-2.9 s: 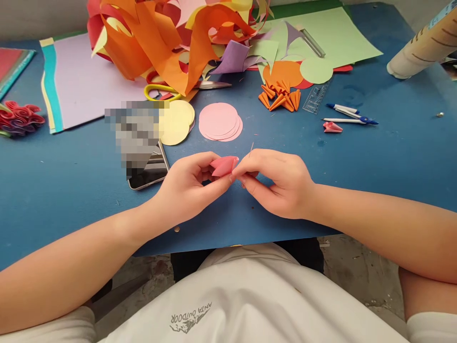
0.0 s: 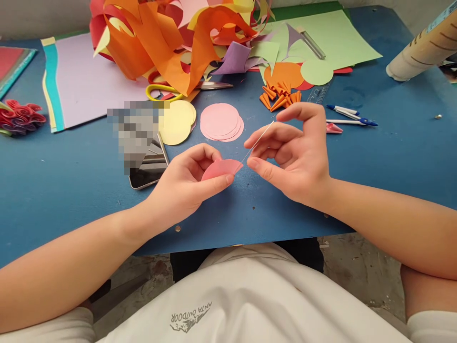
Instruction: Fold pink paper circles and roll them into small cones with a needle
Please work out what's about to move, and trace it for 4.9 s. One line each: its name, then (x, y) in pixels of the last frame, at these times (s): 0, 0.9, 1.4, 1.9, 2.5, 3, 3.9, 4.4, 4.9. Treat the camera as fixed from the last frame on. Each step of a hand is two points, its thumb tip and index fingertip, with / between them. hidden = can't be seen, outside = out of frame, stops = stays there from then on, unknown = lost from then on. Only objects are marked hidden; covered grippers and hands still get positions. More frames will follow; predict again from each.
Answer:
folded pink paper: (221, 170) (222, 174) (225, 177) (225, 179) (224, 175) (223, 180) (223, 178) stops
long thin needle: (258, 142) (260, 147) (251, 152) (255, 146) (257, 144) (257, 148) (256, 148) (256, 145) (254, 143)
left hand: (238, 179)/(218, 170) (242, 188)/(225, 177) (241, 183)/(234, 188) (243, 187)/(235, 194) (242, 183)/(235, 190) (244, 189)/(237, 193) (237, 186)/(233, 193) (238, 186)/(232, 194) (242, 187)/(237, 190)
right hand: (246, 166)/(264, 133) (236, 183)/(240, 186) (236, 185)/(245, 187) (236, 184)/(235, 184) (235, 183)/(235, 183) (238, 186)/(237, 188) (235, 185)/(241, 186) (235, 185)/(244, 186) (231, 186)/(246, 182)

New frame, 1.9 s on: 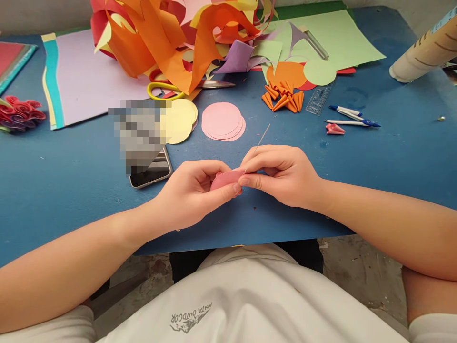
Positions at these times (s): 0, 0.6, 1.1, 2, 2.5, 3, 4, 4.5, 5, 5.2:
left hand: (245, 187)/(237, 194) (244, 183)/(236, 190) (246, 189)/(239, 193) (239, 186)/(235, 192) (240, 186)/(233, 194) (244, 187)/(238, 190) (240, 187)/(234, 196) (235, 182)/(216, 200) (239, 183)/(230, 196) (238, 182)/(226, 194)
right hand: (238, 184)/(236, 184) (237, 183)/(237, 183) (240, 186)/(239, 188) (237, 184)/(243, 186) (237, 185)/(246, 186) (233, 186)/(248, 182) (235, 188)/(250, 189) (234, 183)/(249, 188) (237, 177)/(233, 181) (234, 177)/(237, 180)

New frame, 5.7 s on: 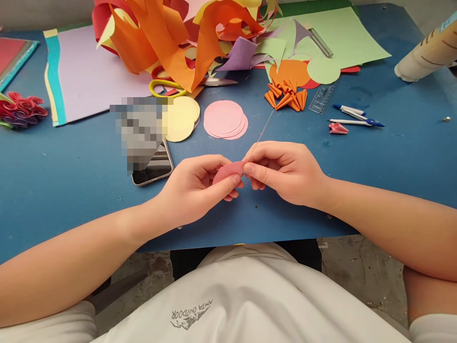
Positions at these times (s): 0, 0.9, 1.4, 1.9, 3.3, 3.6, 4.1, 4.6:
folded pink paper: (228, 171) (227, 177) (229, 178) (229, 187) (228, 182) stops
long thin needle: (261, 136) (267, 146) (264, 143) (269, 150) (268, 153) (269, 149) stops
left hand: (244, 179)/(243, 184) (245, 186)/(233, 193) (241, 186)/(234, 196) (240, 189)/(233, 202) (235, 183)/(236, 194) (240, 183)/(236, 193) (242, 183)/(233, 195) (241, 187)/(232, 198)
right hand: (243, 170)/(244, 176) (240, 187)/(248, 184) (240, 186)/(252, 185) (238, 196)/(258, 194) (240, 189)/(247, 187) (241, 190)/(250, 185) (242, 197)/(251, 185) (245, 204)/(255, 186)

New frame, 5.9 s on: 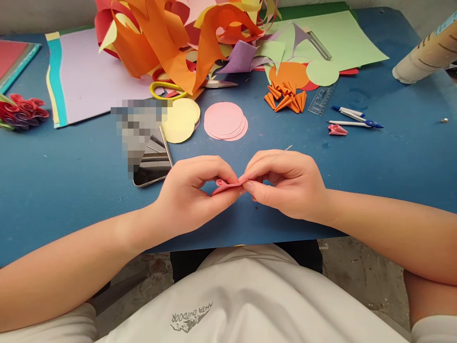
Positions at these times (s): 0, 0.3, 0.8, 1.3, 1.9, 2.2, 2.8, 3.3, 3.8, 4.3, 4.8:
folded pink paper: (227, 186) (228, 185) (230, 179) (231, 185) (231, 188) (227, 181) (228, 179) (228, 181) (227, 176) stops
long thin needle: (271, 162) (272, 157) (262, 147) (260, 154) (260, 162) (255, 149) (254, 147) (251, 148) (256, 143) (251, 146) (251, 144)
left hand: (242, 188)/(235, 194) (244, 189)/(236, 196) (240, 184)/(235, 194) (243, 188)/(236, 199) (242, 193)/(240, 201) (240, 186)/(233, 197) (244, 187)/(236, 194) (239, 185)/(234, 196) (243, 181)/(236, 190) (240, 181)/(220, 197) (237, 181)/(225, 196)
right hand: (246, 187)/(242, 190) (246, 187)/(243, 192) (244, 181)/(242, 184) (243, 187)/(251, 192) (239, 205)/(261, 196) (241, 190)/(243, 187) (241, 182)/(244, 184) (240, 181)/(240, 184) (241, 177)/(241, 181) (237, 181)/(244, 183) (238, 177)/(230, 180)

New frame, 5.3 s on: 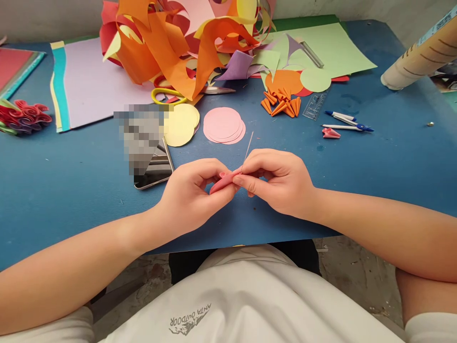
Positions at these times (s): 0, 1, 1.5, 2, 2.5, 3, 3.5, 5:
folded pink paper: (224, 181) (225, 186) (225, 183) (226, 181) (227, 179) (226, 178) (227, 174) (237, 168)
left hand: (235, 184)/(218, 198) (238, 190)/(225, 201) (240, 187)/(218, 200) (239, 188)/(215, 197) (239, 186)/(213, 197) (239, 185)/(223, 199) (238, 182)/(240, 193) (237, 184)/(247, 179)
right hand: (234, 182)/(235, 184) (231, 194)/(240, 187) (236, 185)/(231, 183) (230, 188)/(241, 184) (237, 183)/(234, 181) (234, 182)/(238, 181) (232, 176)/(239, 179) (233, 191)/(242, 179)

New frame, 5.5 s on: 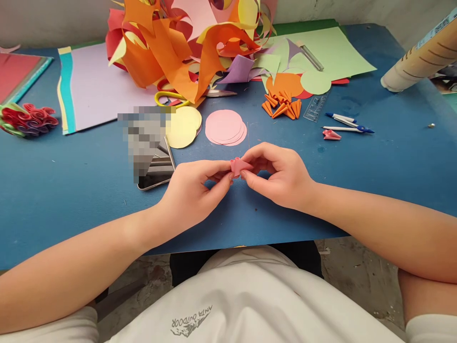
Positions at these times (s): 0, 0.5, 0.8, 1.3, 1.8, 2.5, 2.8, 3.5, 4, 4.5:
folded pink paper: (239, 167) (239, 167) (237, 166) (236, 170) (235, 170) (237, 172) (235, 173) (234, 178) (231, 180) (231, 180)
long thin needle: (256, 148) (262, 144) (266, 141) (263, 134) (257, 144) (260, 146) (259, 148) (269, 153) (269, 159) (265, 157)
left hand: (232, 175)/(244, 172) (244, 180)/(241, 176) (241, 179)/(235, 179) (248, 182)/(241, 178) (243, 187)/(235, 180) (245, 184)/(237, 169) (248, 184)/(235, 170) (246, 189)/(230, 169) (247, 200)/(232, 182) (251, 205)/(233, 186)
right hand: (242, 175)/(242, 170) (244, 172)/(241, 166) (258, 157)/(254, 149) (243, 171)/(256, 159) (237, 178)/(268, 149) (239, 166)/(241, 170) (239, 168)/(239, 169) (241, 199)/(243, 192) (239, 195)/(240, 192) (236, 188)/(249, 195)

